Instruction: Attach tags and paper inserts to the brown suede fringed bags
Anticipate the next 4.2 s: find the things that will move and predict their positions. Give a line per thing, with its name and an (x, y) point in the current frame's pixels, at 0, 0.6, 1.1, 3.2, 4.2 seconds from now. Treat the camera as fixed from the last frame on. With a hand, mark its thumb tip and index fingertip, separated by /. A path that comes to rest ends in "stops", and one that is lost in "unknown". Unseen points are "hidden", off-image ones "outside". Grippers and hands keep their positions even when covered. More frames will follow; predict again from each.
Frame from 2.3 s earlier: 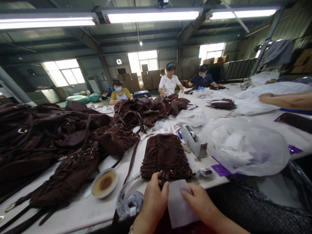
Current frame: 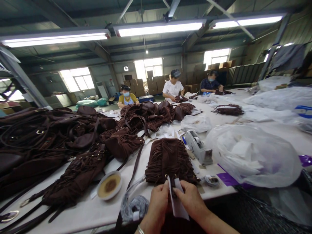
left hand: (170, 179)/(173, 192) (172, 181)/(174, 190) (172, 180)/(174, 186) (176, 191)/(180, 202) (180, 189)/(177, 195)
right hand: (175, 188)/(175, 191) (177, 186)/(175, 189) (174, 187)/(176, 194) (174, 202)/(178, 208) (181, 182)/(174, 177)

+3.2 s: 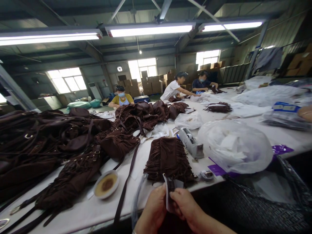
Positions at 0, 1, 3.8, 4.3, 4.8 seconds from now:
left hand: (170, 182)/(174, 192) (173, 181)/(171, 187) (168, 179)/(172, 186) (169, 181)/(174, 188) (170, 180)/(173, 188)
right hand: (169, 194)/(172, 199) (175, 176)/(169, 172) (172, 180)/(174, 187) (171, 185)/(172, 192) (168, 183)/(167, 189)

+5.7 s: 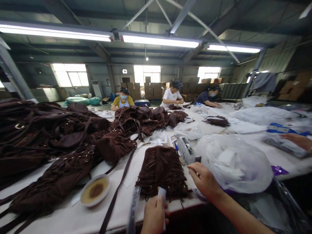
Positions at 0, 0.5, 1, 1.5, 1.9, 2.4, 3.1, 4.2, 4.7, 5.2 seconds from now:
white tissue paper sheet: (162, 200) (162, 200) (161, 200) (161, 200) (161, 205) (159, 201) (161, 209) hidden hidden (161, 205)
piece of clear tape: hidden hidden (198, 159) (161, 197) (160, 199) (159, 198) hidden hidden hidden hidden
piece of clear tape: hidden hidden hidden hidden hidden hidden hidden (193, 150) (196, 151) (183, 176)

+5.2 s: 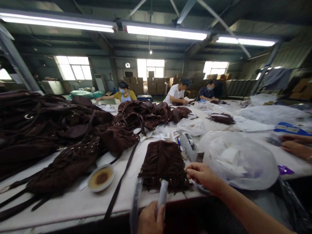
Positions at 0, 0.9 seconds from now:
piece of clear tape: (185, 170) (158, 206)
right hand: (186, 173)/(186, 176) (161, 205)/(162, 215)

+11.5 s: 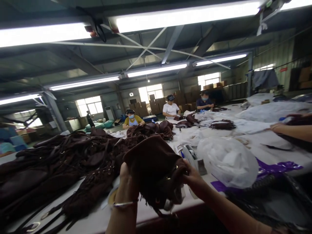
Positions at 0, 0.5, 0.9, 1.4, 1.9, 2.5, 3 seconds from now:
brown suede fringed bag: (155, 169) (163, 170) (163, 170) (160, 168) (159, 169) (152, 154) (155, 163)
plastic-wrapped shoulder strap: hidden (172, 187) (173, 188) (170, 187) (166, 190) (141, 175) (146, 183)
right hand: (177, 174)/(175, 161) (177, 177)/(178, 172) (176, 177)/(179, 171) (177, 174)/(175, 163) (168, 180)/(163, 177) (160, 174)/(157, 169) (170, 186)/(169, 188)

